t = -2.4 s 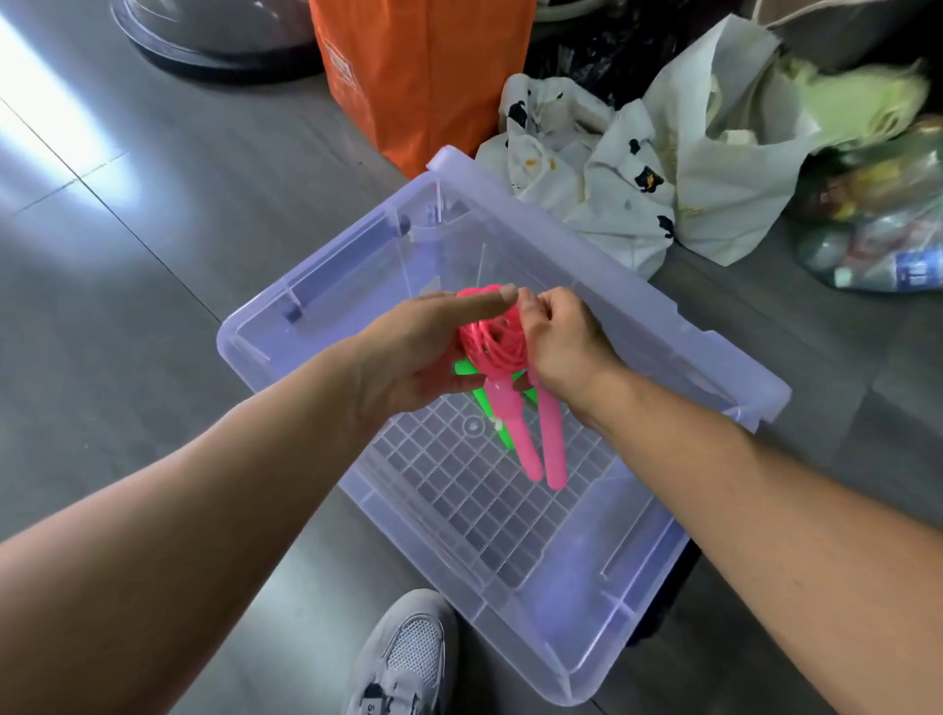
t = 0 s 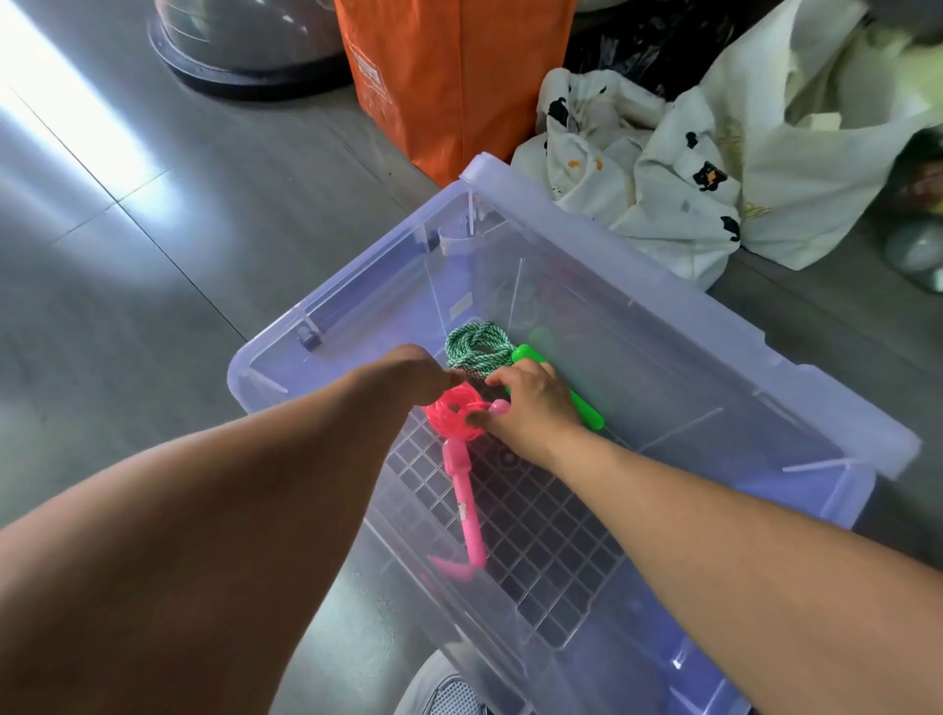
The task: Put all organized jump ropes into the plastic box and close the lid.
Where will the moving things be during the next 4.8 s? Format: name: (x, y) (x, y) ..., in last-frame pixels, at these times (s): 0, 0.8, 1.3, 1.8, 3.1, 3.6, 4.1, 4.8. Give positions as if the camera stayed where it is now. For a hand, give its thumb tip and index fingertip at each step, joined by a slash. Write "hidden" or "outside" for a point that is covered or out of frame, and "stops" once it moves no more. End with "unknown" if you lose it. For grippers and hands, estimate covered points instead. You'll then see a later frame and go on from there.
neon pink jump rope with pink handles: (457, 427) (480, 486) stops
yellow jump rope with orange handles: hidden outside outside outside (596, 448) (619, 463) (624, 468) outside
left hand: (466, 373)/(424, 391) outside outside outside (602, 416)/(586, 391) (596, 462)/(611, 447) (612, 460)/(595, 452) outside
right hand: (466, 412)/(487, 386) outside outside outside (638, 432)/(645, 429) (629, 459)/(668, 481) (623, 458)/(666, 474) outside

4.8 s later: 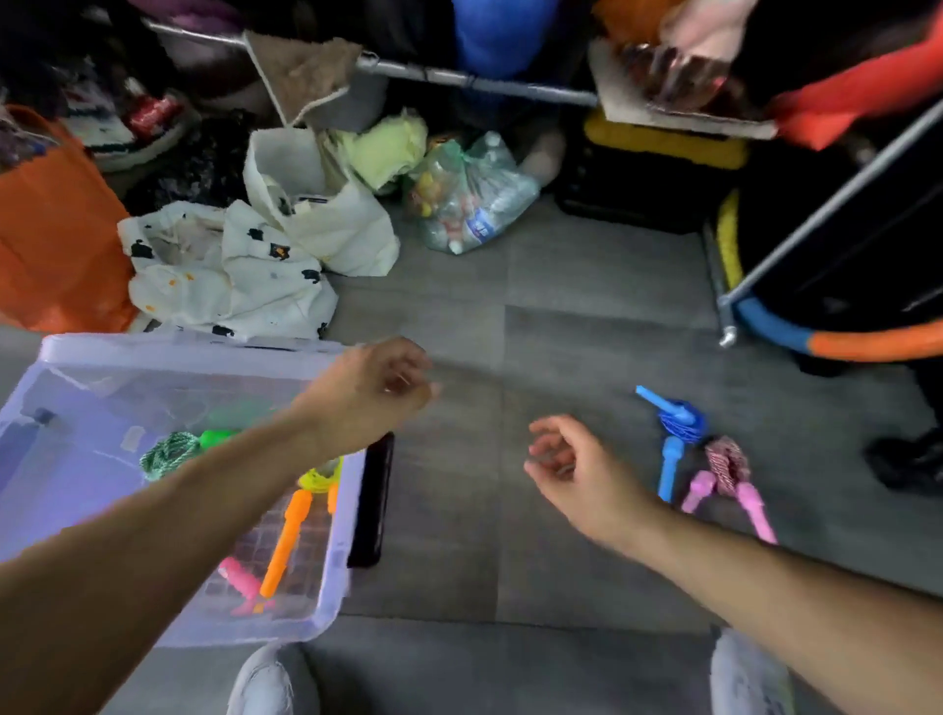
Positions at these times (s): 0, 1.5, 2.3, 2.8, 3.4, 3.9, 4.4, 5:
blue jump rope with blue handles: (679, 425) (643, 436) (555, 420) (379, 427) (270, 420) (311, 483) (310, 478) (299, 485)
left hand: (442, 389)/(429, 379) (638, 418)/(634, 417) (504, 398)/(526, 371) (342, 448)/(349, 412) (245, 428)/(239, 402) (300, 467)/(287, 460) (308, 494)/(289, 482) (270, 462)/(265, 481)
right hand: (518, 470)/(522, 437) (656, 416)/(657, 414) (575, 387)/(545, 389) (388, 386)/(365, 380) (278, 369)/(278, 405) (314, 455)/(325, 467) (320, 453)/(347, 444) (286, 443)/(311, 417)

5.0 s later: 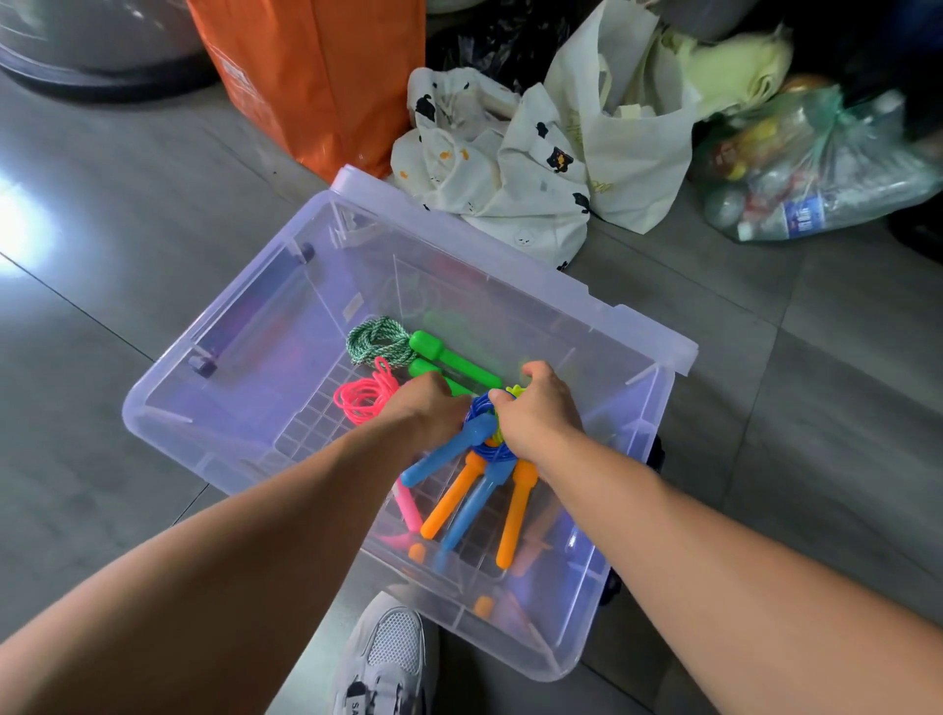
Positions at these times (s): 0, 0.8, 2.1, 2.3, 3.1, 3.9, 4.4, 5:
blue jump rope with blue handles: (488, 435) hidden hidden hidden (478, 463) stops
red-white braided jump rope with pink handles: outside outside outside outside (534, 341) (497, 407) (502, 412) (487, 406)
left hand: (466, 394)/(449, 411) outside outside outside (516, 293)/(497, 293) (488, 391)/(479, 386) (497, 392)/(476, 386) (448, 376)/(435, 398)
right hand: (497, 384)/(525, 363) outside outside outside (543, 333)/(560, 326) (488, 434)/(509, 421) (471, 451)/(539, 430) (475, 408)/(516, 378)

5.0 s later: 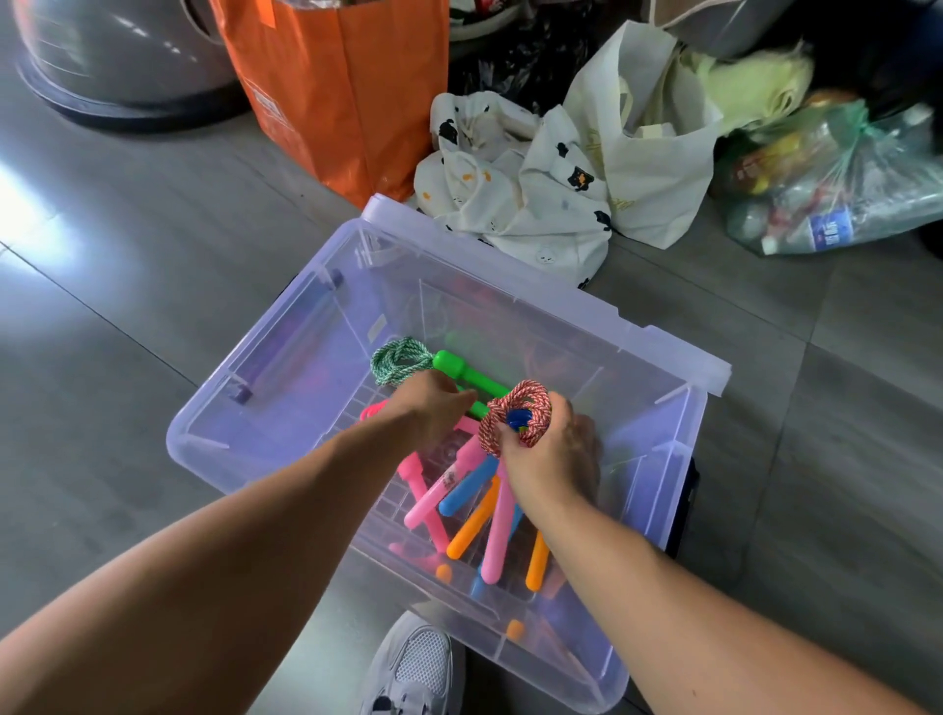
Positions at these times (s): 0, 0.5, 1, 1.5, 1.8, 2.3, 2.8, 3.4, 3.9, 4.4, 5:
neon pink jump rope with pink handles: (408, 466) (408, 424) (410, 428) (393, 423) (387, 400) (387, 409) (393, 420) (392, 410) (402, 395) (411, 387) (397, 388)
green-white jump rope with green handles: (424, 363) (424, 363) (424, 363) (424, 363) (424, 363) (428, 370) (435, 380) (436, 393) (438, 389) (452, 403) (447, 419)
red-white braided jump rope with pink handles: (511, 425) (517, 408) (517, 408) (517, 408) (484, 410) (438, 440) (438, 440) (438, 440) (438, 440) (438, 440) (442, 505)
left hand: (471, 393)/(459, 415) (408, 417)/(391, 423) (450, 392)/(418, 409) (396, 408)/(391, 388) (384, 384)/(405, 365) (396, 345)/(390, 368) (423, 364)/(399, 378) (384, 386)/(399, 357) (416, 430)/(400, 347) (415, 364)/(412, 332) (445, 491)/(434, 478)
right hand: (499, 426)/(539, 395) (413, 427)/(431, 393) (434, 450)/(419, 421) (419, 440)/(430, 431) (410, 452)/(423, 466) (432, 387)/(452, 365) (429, 405)/(456, 380) (443, 409)/(444, 404) (421, 396)/(439, 378) (427, 410)/(458, 404) (456, 489)/(488, 489)

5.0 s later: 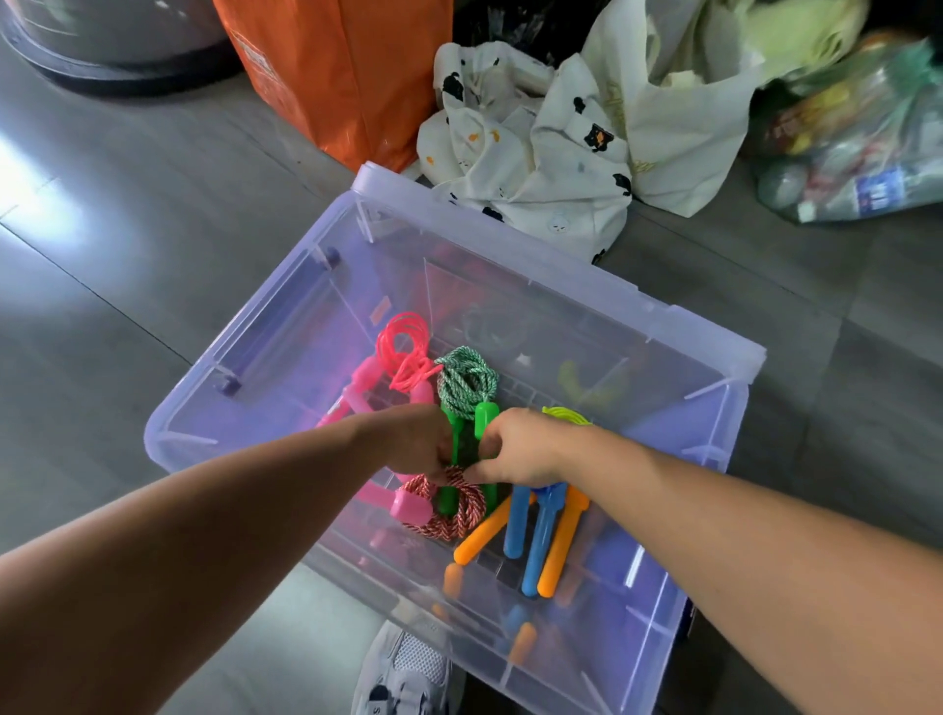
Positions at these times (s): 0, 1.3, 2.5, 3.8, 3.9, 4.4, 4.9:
red-white braided jump rope with pink handles: (441, 501) (501, 414) (490, 424) stops
translucent purple box lid with black handle: (560, 270) (560, 270) (567, 263) (468, 447) (471, 443) (465, 426) (471, 425)
left hand: (450, 478)/(440, 463) (486, 407)/(472, 416) (444, 163)/(390, 160) (236, 447)/(192, 409) (242, 420)/(206, 403) (276, 299)/(238, 322) (270, 306)/(261, 329)
right hand: (462, 476)/(496, 476) (496, 453)/(514, 446) (735, 294)/(745, 311) (618, 679)/(719, 615) (653, 641)/(741, 598) (661, 532)/(730, 569) (688, 543)/(757, 544)

